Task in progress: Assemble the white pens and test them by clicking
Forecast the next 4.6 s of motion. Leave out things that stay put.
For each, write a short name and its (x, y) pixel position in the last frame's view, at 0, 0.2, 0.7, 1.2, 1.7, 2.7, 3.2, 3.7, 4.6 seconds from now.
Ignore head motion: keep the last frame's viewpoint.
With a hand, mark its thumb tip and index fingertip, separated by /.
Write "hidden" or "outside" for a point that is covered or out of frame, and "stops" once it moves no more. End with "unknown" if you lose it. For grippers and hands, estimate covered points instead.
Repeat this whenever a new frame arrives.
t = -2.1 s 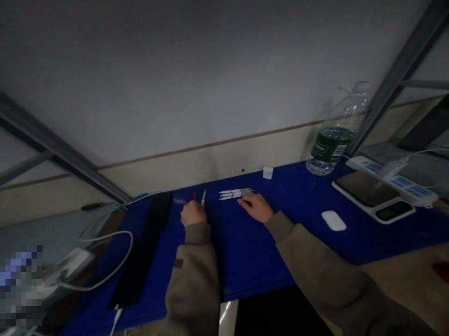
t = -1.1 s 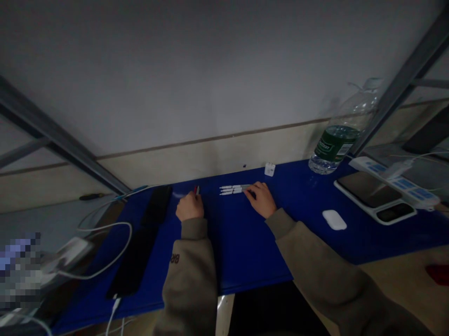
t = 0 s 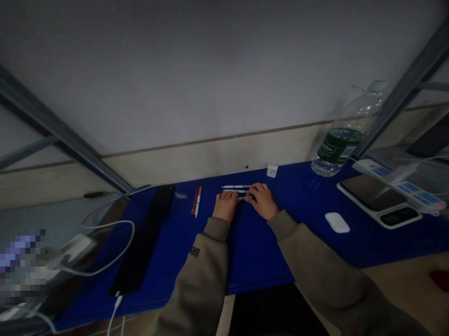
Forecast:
gray pen barrel: hidden hidden hidden hidden hidden (255, 188) (263, 186) (267, 181) (265, 177)
right hand: (247, 198)/(247, 196) (246, 199)/(241, 197) (246, 195)/(245, 197) (250, 191)/(245, 189) (247, 193)/(244, 188) (249, 189)/(248, 185) (263, 184)/(260, 183) (265, 186)/(266, 179) (252, 187)/(246, 185)

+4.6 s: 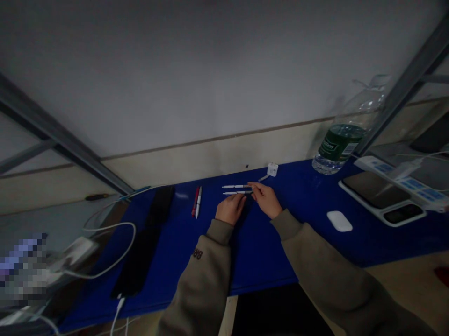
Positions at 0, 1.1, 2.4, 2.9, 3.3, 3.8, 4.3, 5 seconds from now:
white click pen: (243, 196) (240, 193) (237, 193) stops
left hand: (246, 200)/(246, 196) (241, 197)/(240, 195) (239, 193)/(240, 195) (239, 192)/(241, 196) (241, 193)/(240, 193) (238, 191)/(241, 196) stops
right hand: (252, 187)/(246, 185) (253, 188)/(248, 182) (255, 186)/(251, 178) (254, 186)/(251, 177) (255, 186)/(251, 177) (254, 188)/(250, 177) (254, 186)/(244, 185) (269, 176)/(244, 187)

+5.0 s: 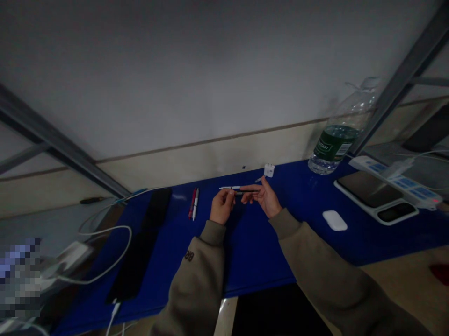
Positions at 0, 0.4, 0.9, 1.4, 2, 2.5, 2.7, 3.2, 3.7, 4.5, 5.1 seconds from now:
white click pen: (231, 193) (228, 196) (226, 197) (226, 197) (226, 196) (227, 197) (228, 195) (239, 199) (240, 200) (237, 202) (235, 202)
left hand: (234, 192)/(236, 195) (235, 193)/(236, 191) (232, 192)/(235, 196) (230, 191)/(233, 199) (231, 192)/(233, 202) (233, 192)/(234, 195) (232, 192)/(234, 199) (242, 202)/(239, 206) (246, 205)/(241, 203) (244, 201)/(237, 209) (242, 199)/(236, 207)
right hand: (264, 177)/(240, 189) (264, 177)/(242, 189) (261, 177)/(243, 192) (260, 178)/(243, 193) (261, 178)/(244, 193) (262, 178)/(244, 192) (261, 178)/(244, 193) (260, 179)/(246, 197) (257, 181)/(243, 198) (263, 187)/(256, 177) (252, 186)/(252, 183)

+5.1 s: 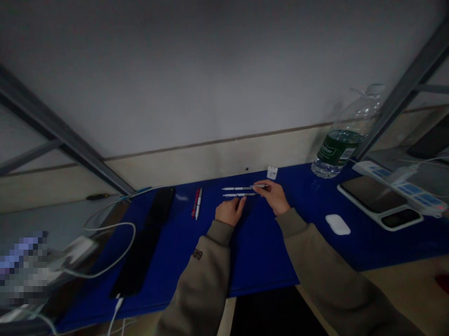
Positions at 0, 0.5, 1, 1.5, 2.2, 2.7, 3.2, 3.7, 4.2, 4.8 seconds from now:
white click pen: (238, 203) (238, 201) (242, 200) (244, 200) (245, 201) (245, 199) (244, 199) (245, 197) (239, 190) (233, 191)
left hand: (246, 200)/(238, 208) (245, 200)/(238, 207) (249, 206)/(244, 200) (250, 205)/(250, 200) (250, 205)/(250, 200) (250, 205)/(248, 200) (248, 204)/(244, 201) (248, 203)/(246, 203) (238, 193)/(241, 200) (227, 188)/(228, 186)
right hand: (255, 187)/(255, 184) (253, 188)/(249, 189) (243, 201)/(245, 204) (247, 195)/(244, 193) (247, 196)/(241, 191) (247, 196)/(241, 191) (246, 199)/(245, 202) (247, 197)/(253, 207) (249, 191)/(247, 201) (244, 196)/(242, 200)

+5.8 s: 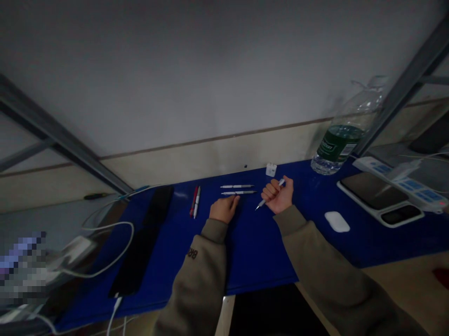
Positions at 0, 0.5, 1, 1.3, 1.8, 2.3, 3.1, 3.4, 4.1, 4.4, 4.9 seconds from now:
white click pen: (271, 194) (270, 194) (271, 194) (270, 194) (270, 195) (268, 194) (266, 194) (256, 189) (231, 190) stops
left hand: (239, 198)/(235, 205) (243, 202)/(238, 206) (243, 202)/(239, 204) (243, 202)/(240, 204) (243, 202)/(239, 204) (242, 202)/(239, 204) (253, 205)/(252, 212) (248, 198)/(251, 202) (221, 187)/(221, 185) (219, 187)/(218, 182) (222, 188)/(223, 186)
right hand: (285, 174)/(280, 190) (285, 175)/(281, 190) (285, 175)/(281, 191) (284, 175)/(280, 191) (283, 175)/(280, 190) (281, 175)/(278, 190) (276, 175)/(275, 190) (268, 173)/(263, 184) (242, 197)/(246, 195) (248, 187)/(244, 188) (244, 196)/(242, 190)

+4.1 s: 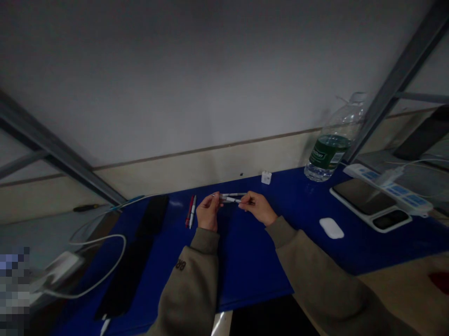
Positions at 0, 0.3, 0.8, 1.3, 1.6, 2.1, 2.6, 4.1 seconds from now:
white click pen: (229, 199) (228, 196) (228, 199) (222, 207) (223, 210) (227, 211) stops
left hand: (219, 196)/(219, 194) (217, 196)/(216, 191) (220, 197)/(221, 195) (213, 195)/(214, 192) (217, 196)/(220, 192) (226, 198)/(229, 195) (227, 198)/(231, 196) (230, 205)/(232, 199)
right hand: (240, 206)/(244, 204) (245, 196)/(242, 196) (241, 205)/(239, 199) (236, 224)/(227, 209) (232, 232)/(222, 216) (232, 236)/(224, 225) (233, 234)/(225, 229) (232, 235)/(226, 221)

